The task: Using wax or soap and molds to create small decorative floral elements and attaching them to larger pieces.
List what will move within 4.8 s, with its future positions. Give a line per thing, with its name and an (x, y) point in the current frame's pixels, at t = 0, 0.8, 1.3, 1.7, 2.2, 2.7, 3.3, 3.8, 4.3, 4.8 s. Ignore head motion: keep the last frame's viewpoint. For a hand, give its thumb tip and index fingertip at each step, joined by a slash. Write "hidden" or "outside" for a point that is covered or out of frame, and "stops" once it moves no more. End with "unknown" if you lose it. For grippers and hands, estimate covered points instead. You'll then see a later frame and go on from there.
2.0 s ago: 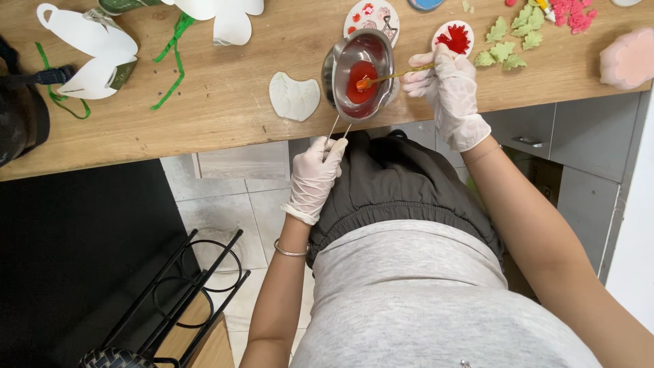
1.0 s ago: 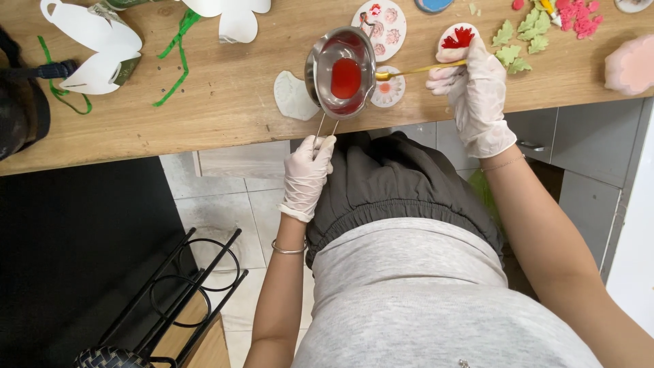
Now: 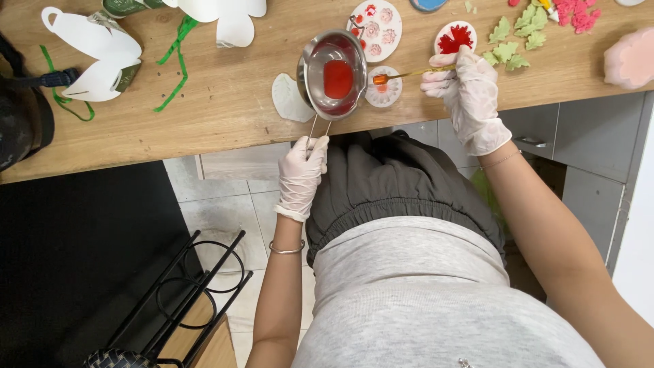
steel melting pot: (332, 75) (343, 74) (360, 77) (355, 76) (343, 69) (362, 79) (370, 76) (374, 69) (382, 68) (398, 65)
long gold spoon: (414, 74) (415, 67) (404, 72) (410, 72) (418, 91) (420, 93) (422, 92) (425, 90) (430, 87) (445, 75)
left hand: (327, 140)/(327, 152) (333, 140)/(331, 149) (345, 143)/(339, 153) (343, 141)/(339, 149) (332, 138)/(329, 150) (342, 140)/(331, 146) (345, 138)/(334, 144) (346, 133)/(338, 137) (354, 134)/(345, 132) (361, 131)/(353, 127)
right hand: (468, 46)/(440, 60) (482, 34)/(443, 54) (440, 47)/(414, 62) (463, 48)/(434, 62) (473, 59)/(444, 78) (482, 59)/(448, 83) (486, 60)/(452, 81) (494, 55)/(459, 77) (493, 54)/(457, 76) (513, 50)/(481, 59)

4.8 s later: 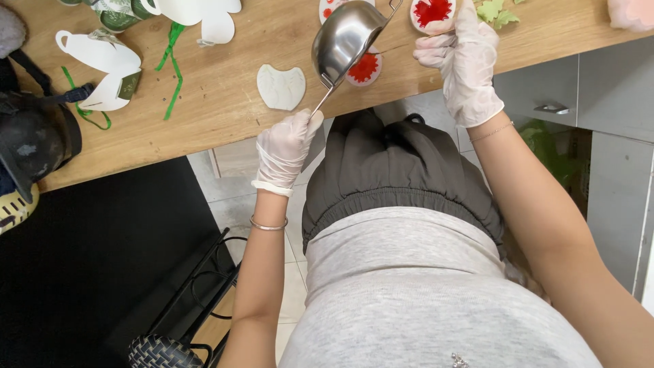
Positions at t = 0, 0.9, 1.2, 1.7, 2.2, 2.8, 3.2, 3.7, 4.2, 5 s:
steel melting pot: (345, 40) (343, 34) (349, 31) (364, 26) (364, 29) (362, 31) (358, 29) (359, 29) (362, 26) (333, 19)
long gold spoon: (405, 44) (402, 28) (416, 22) (420, 23) (417, 41) (412, 43) (411, 37) (405, 43) (402, 48) (400, 52)
left hand: (317, 116)/(308, 113) (315, 102)/(304, 102) (317, 103)/(303, 111) (311, 96)/(305, 98) (310, 93)/(303, 87) (308, 96)/(300, 92) (305, 96)/(299, 89) (306, 93)/(300, 90) (309, 92)/(303, 86) (297, 93)/(292, 88)
right hand: (474, 4)/(444, 20) outside/(433, 15) outside/(442, 14) (442, 28)/(429, 25) (448, 32)/(431, 34) (436, 38)/(425, 39) (432, 35)/(421, 35) (427, 41)/(416, 41) (426, 48)/(416, 49) (430, 35)/(416, 43)

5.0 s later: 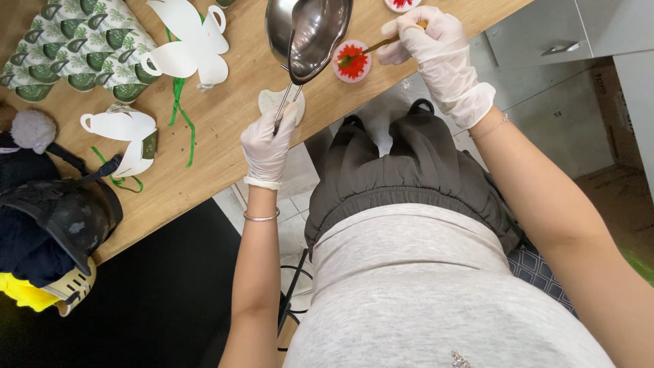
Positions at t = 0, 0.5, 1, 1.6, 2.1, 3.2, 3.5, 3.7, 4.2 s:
steel melting pot: (309, 32) (310, 32) (328, 27) (312, 19) (317, 17) outside outside outside (349, 18)
long gold spoon: (379, 45) (378, 58) (398, 30) (414, 56) (450, 60) outside outside outside outside
left hand: (292, 109)/(286, 106) (296, 109)/(290, 106) (306, 110)/(300, 105) (301, 99)/(305, 107) (305, 101)/(308, 110) outside outside outside (451, 77)/(449, 83)
right hand: (405, 19)/(393, 32) (404, 21)/(397, 43) outside/(406, 23) (462, 37)/(438, 48) (522, 40)/(478, 52) outside outside outside outside

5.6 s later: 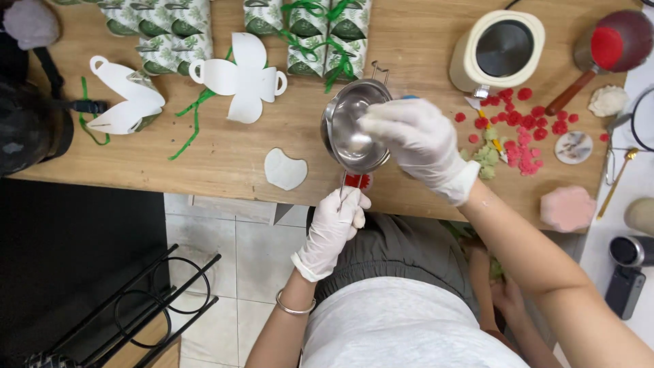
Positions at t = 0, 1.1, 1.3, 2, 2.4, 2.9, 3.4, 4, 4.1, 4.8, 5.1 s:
steel melting pot: (358, 126) (383, 138) (383, 140) (363, 139) (372, 149) (376, 172) (359, 147) (357, 135) (362, 138) (357, 147) (343, 139)
crumpled tissue: (366, 125) (426, 126) (382, 111) (362, 109) (351, 180) (346, 148) (364, 145) (378, 127) (378, 138) (399, 130) (456, 140)
left hand: (355, 191)/(364, 205) (378, 208)/(387, 223) (378, 213)/(388, 227) (361, 214)/(371, 229) (360, 221)/(367, 242) (348, 233)/(352, 258) (351, 226)/(359, 238) (347, 210)/(352, 219) (351, 213)/(355, 217) (356, 216)/(361, 230) (341, 208)/(346, 230)
right hand: (374, 131)/(366, 124) (433, 136)/(430, 125) (381, 127)/(378, 118) (364, 129)/(364, 124) (356, 185)/(359, 185) (375, 144)/(352, 147) (373, 152)/(368, 151) (379, 139)/(379, 141) (376, 141)/(378, 141) (408, 144)/(395, 123) (464, 150)/(456, 143)

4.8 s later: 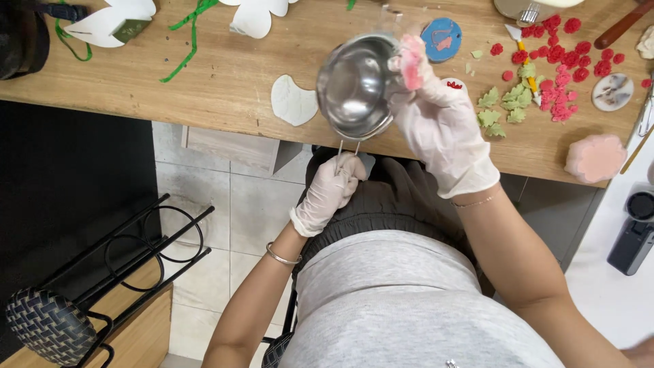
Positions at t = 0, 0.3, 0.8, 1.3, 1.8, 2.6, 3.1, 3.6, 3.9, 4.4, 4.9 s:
steel melting pot: (360, 86) (344, 67) (369, 84) (404, 121) (416, 109) (408, 70) (410, 77) (416, 93) (416, 121) (438, 108) (458, 98)
crumpled tissue: (409, 61) (475, 69) (448, 80) (375, 83) (419, 85) (458, 79) (478, 46) (401, 104) (414, 89) (432, 82) (434, 118)
left hand: (355, 165)/(360, 180) (339, 150)/(345, 174) (347, 168)/(352, 192) (348, 191)/(343, 208) (387, 185)/(383, 209) (394, 168)/(399, 191) (389, 166)/(392, 190) (392, 181)/(390, 201) (395, 192)/(395, 212) (414, 188)/(414, 211) (433, 182)/(431, 204)
right hand: (420, 72)/(405, 50) (487, 73)/(477, 68) (470, 76)/(470, 67) (397, 95)/(389, 99) (395, 121)/(391, 115) (451, 85)/(467, 81) (468, 55)/(476, 53) (393, 122)/(387, 114) (404, 122)/(397, 104) (413, 123)/(405, 109) (439, 126)/(442, 120)

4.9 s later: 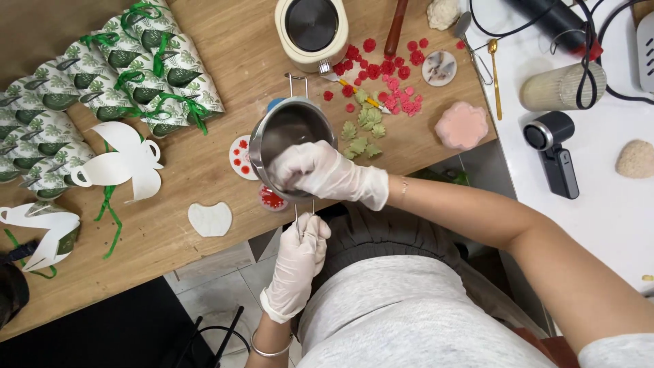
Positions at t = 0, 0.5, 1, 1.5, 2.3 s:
steel melting pot: (292, 146) (299, 147) (303, 116) (296, 62) outside
crumpled tissue: (280, 174) (315, 133) (387, 162) (443, 146) (547, 142)
left hand: (317, 218)/(326, 236) (315, 219)/(324, 237) (309, 188)/(319, 206) (302, 146)/(297, 148) (344, 66)/(336, 73)
right hand: (289, 176)/(286, 172) (317, 155)/(313, 146) (400, 170)/(395, 165) (470, 154)/(454, 138) (570, 137)/(561, 142)

